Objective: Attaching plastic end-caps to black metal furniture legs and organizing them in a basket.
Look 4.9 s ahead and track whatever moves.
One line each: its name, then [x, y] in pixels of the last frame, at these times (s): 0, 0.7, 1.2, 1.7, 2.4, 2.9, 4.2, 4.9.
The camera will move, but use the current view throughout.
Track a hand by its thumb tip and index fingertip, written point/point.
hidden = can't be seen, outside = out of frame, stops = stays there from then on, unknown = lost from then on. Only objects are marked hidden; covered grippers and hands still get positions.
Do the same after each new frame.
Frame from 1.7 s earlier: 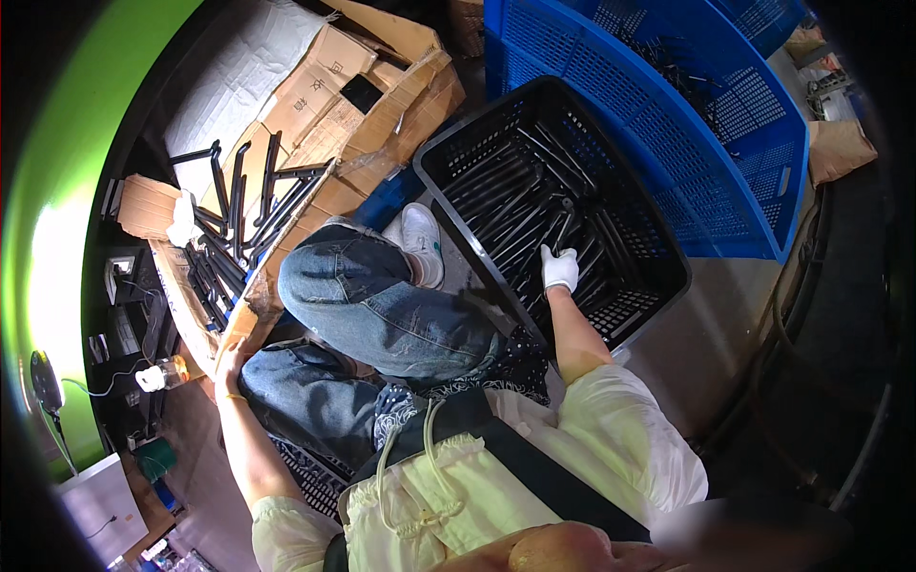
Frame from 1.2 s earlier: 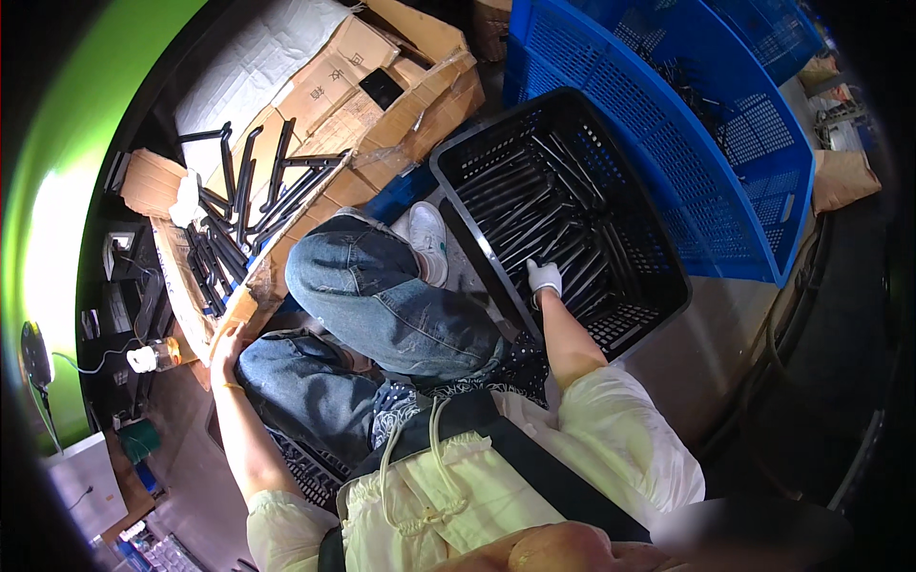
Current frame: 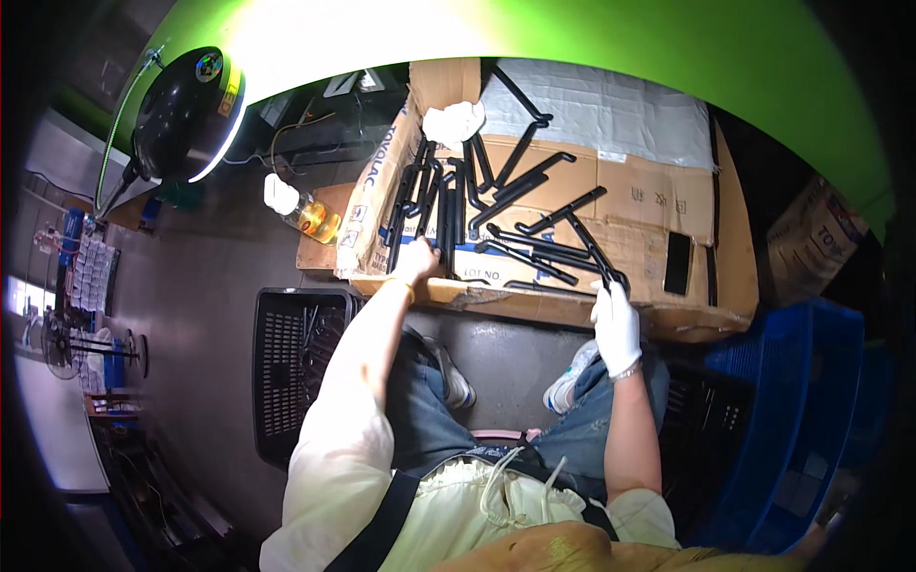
black bent furniture leg: [442, 217] [446, 207] [522, 315] [519, 333] [518, 357] [522, 364] [495, 333] [506, 337]
small thin trimming tool: [607, 283] [570, 287] [539, 333] [491, 396] [476, 406] [477, 410] [477, 413] [513, 374]
left hand: [444, 250]/[431, 243] [447, 223]/[450, 232] [495, 366]/[515, 361] [450, 368]/[485, 353] [428, 372]/[487, 368] [432, 371]/[493, 380] [444, 386]/[474, 359] [472, 393]/[493, 390]
right hand: [608, 294]/[600, 294] [572, 292]/[570, 293] [504, 323]/[512, 335] [502, 408]/[498, 406] [483, 422]/[481, 413] [492, 426]/[489, 417] [471, 421]/[474, 414] [494, 380]/[492, 386]

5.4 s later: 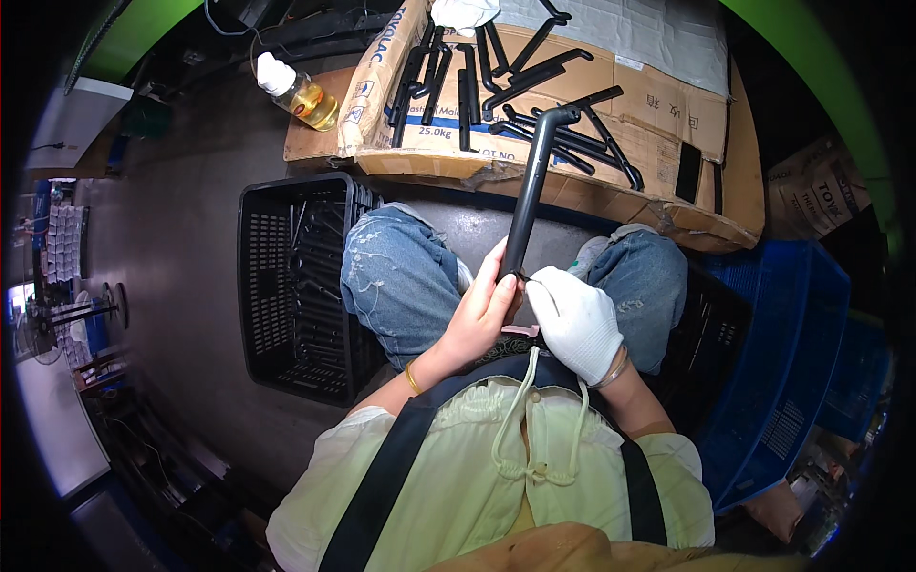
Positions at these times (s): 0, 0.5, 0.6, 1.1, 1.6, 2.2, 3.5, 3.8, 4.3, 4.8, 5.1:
black bent furniture leg: [530, 194] [531, 195] [526, 197] [548, 231] [472, 318] [491, 294] [432, 251] [432, 251] [436, 252] [440, 267] [424, 280]
small thin trimming tool: [525, 280] [523, 283] [521, 283] [521, 265] [520, 248] [524, 272] [445, 250] [439, 252] [448, 256] hidden hidden
left hand: [513, 281]/[512, 239] [513, 281]/[506, 238] [511, 281]/[504, 239] [500, 272]/[523, 270] [503, 267]/[516, 254] [509, 270]/[519, 272] [424, 247]/[446, 239] [426, 252]/[438, 238] [423, 258]/[432, 252] [412, 259]/[446, 238] [356, 213]/[405, 220]
right hand: [534, 298]/[537, 294] [530, 300]/[538, 299] [525, 300]/[533, 298] [584, 237]/[598, 215] [529, 266]/[522, 256] [528, 309]/[528, 278] [455, 279]/[447, 259] [449, 285]/[442, 262] [469, 276]/[463, 266] [435, 253]/[437, 246] [465, 317]/[470, 305]

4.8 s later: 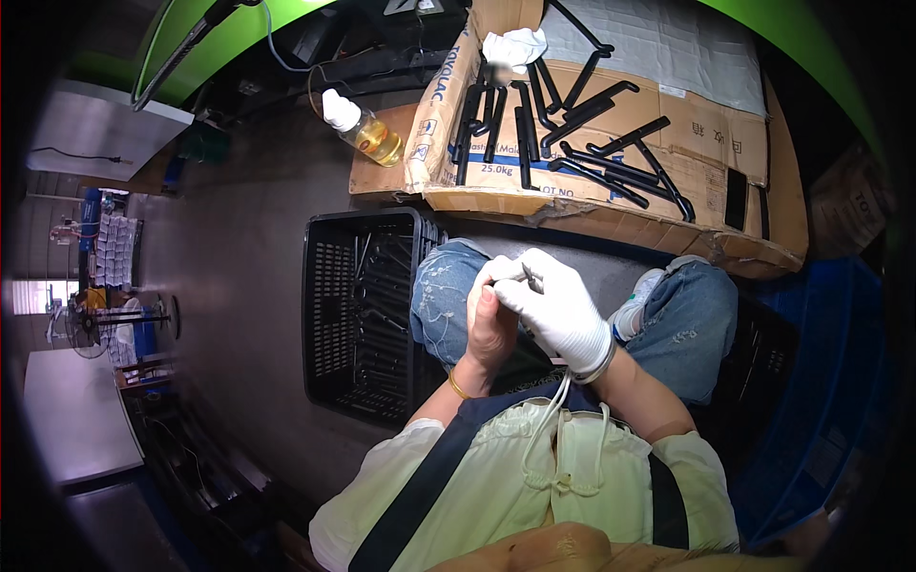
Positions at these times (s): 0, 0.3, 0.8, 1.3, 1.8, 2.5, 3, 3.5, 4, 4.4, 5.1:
black bent furniture leg: [510, 300] [490, 314] [531, 299] [360, 349] [370, 350] [377, 369] [373, 365] [335, 353] stops
small thin trimming tool: hidden hidden hidden hidden [580, 312] [500, 297] [494, 300] [500, 303] [504, 306] stops
black bent furniture leg: hidden hidden hidden hidden hidden hidden hidden [397, 282] [397, 282] [395, 281] [345, 265]
left hand: [484, 292]/[514, 273] [429, 247]/[476, 256] [516, 270]/[551, 276] [358, 344]/[365, 346] [382, 348]/[373, 354] [404, 353]/[383, 379] [395, 357]/[387, 374] [349, 338]/[341, 329] [398, 300]/[403, 275] [405, 287]/[408, 279] [354, 287]/[348, 279]
right hand: [506, 287]/[506, 281] [530, 347]/[535, 336] [535, 366]/[545, 358] [571, 314]/[563, 318] [571, 300]/[568, 302] [486, 296]/[489, 294] [481, 296]/[483, 296] [484, 297]/[486, 297] [488, 299]/[492, 300] [486, 303]/[488, 303] [484, 304]/[483, 305]

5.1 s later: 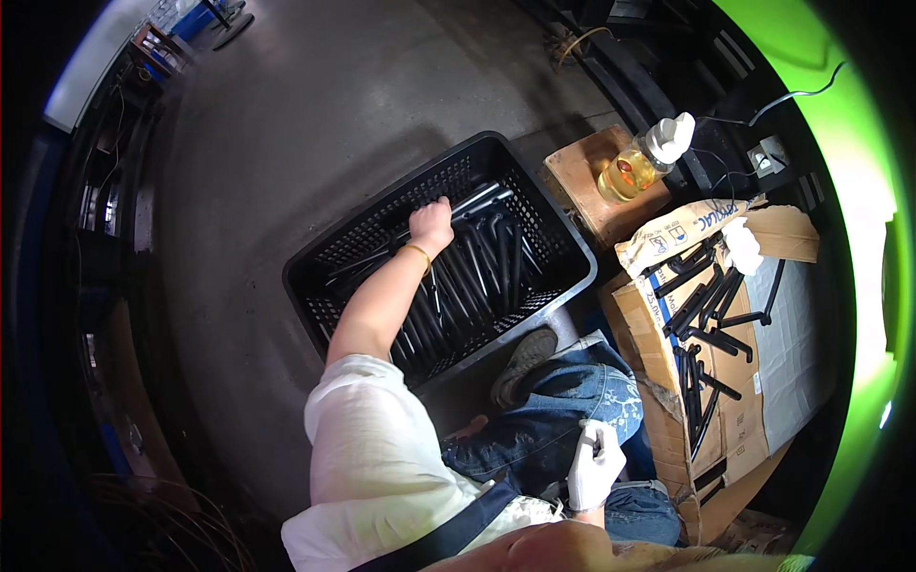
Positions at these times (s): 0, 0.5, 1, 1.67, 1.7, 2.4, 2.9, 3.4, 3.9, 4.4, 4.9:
black bent furniture leg: [504, 263] [504, 263] [504, 263] [504, 263] [504, 263] [504, 263] [503, 256] [505, 251] [505, 251] [506, 248] [494, 240]
left hand: [440, 224]/[443, 211] [451, 236]/[455, 208] [438, 234]/[433, 218] [394, 266]/[377, 254] [400, 264]/[384, 251] [383, 270]/[370, 251] [514, 286]/[498, 256] [506, 272]/[485, 257] [531, 264]/[506, 234] [527, 278]/[511, 285] [516, 258]/[498, 262]

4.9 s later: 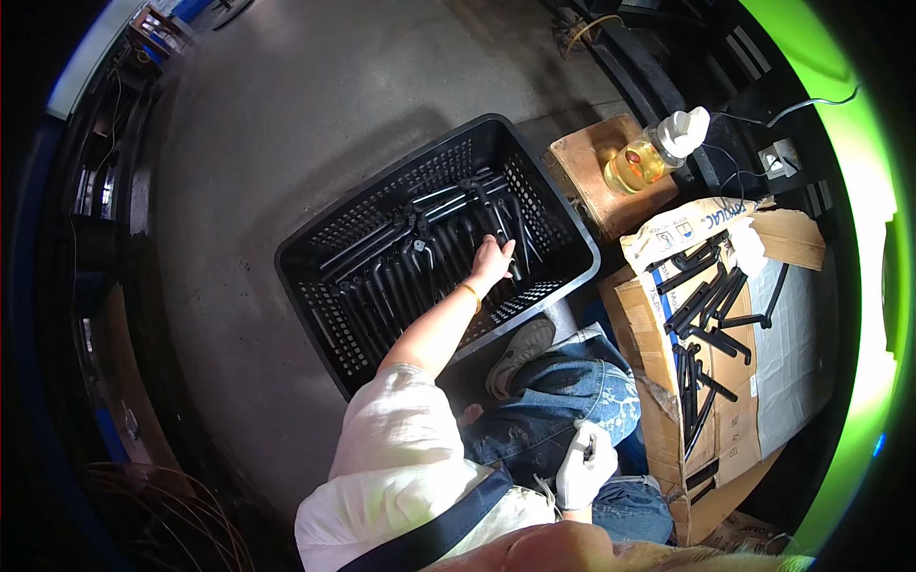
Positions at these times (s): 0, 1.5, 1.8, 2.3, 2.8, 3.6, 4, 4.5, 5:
black bent furniture leg: [495, 226] [463, 248] [452, 243] [454, 188] stops
left hand: [517, 246]/[498, 249] [469, 267]/[443, 257] [465, 252]/[450, 247] [433, 178]/[444, 187] [427, 219]/[410, 202] [418, 259]/[387, 244] [426, 289]/[379, 285] [415, 289]/[400, 279] [384, 260]/[368, 232]

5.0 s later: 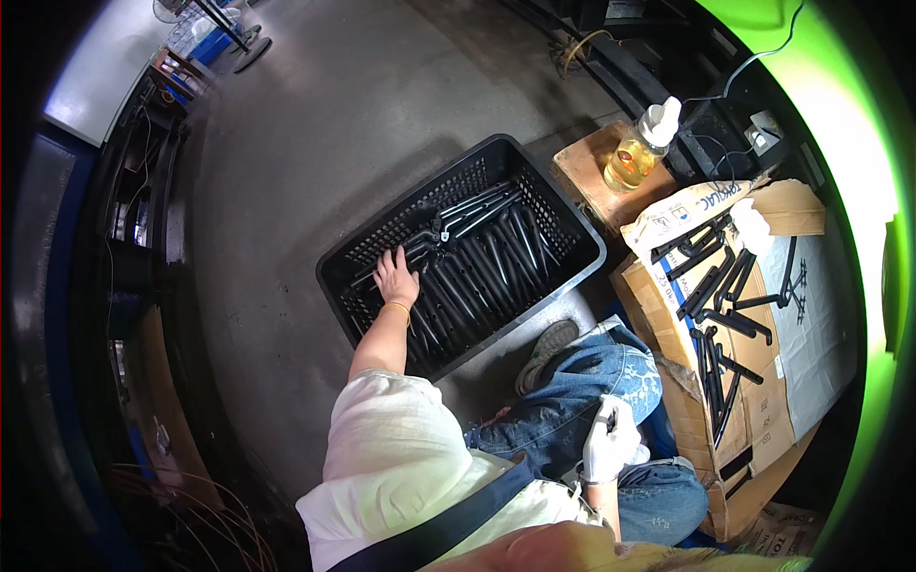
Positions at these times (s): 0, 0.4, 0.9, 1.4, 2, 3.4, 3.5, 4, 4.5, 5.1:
small thin trimming tool: [611, 422] [615, 423] [606, 419] [618, 412] [721, 415] [635, 469] [644, 470] [658, 485] [649, 475] [647, 476]
black bent furniture leg: hidden hidden [719, 380] [719, 380] [710, 372] [706, 389] [700, 397] [702, 465] [695, 474] [692, 478]
left hand: [415, 273]/[399, 248] [434, 292]/[422, 264] [476, 311]/[464, 277] [521, 246]/[519, 223] [685, 339]/[698, 329] [660, 422]/[667, 407] [659, 431]/[669, 414] [669, 448]/[673, 454] [669, 446]/[667, 458] [669, 447]/[665, 462]
right hand: [609, 405]/[608, 396] [611, 405]/[609, 397] [603, 404]/[604, 397] [614, 412]/[615, 408] [714, 425]/[711, 418] [645, 466]/[635, 460] [648, 476]/[639, 468] [649, 503]/[653, 493] [643, 492]/[645, 487] [647, 492]/[646, 488]

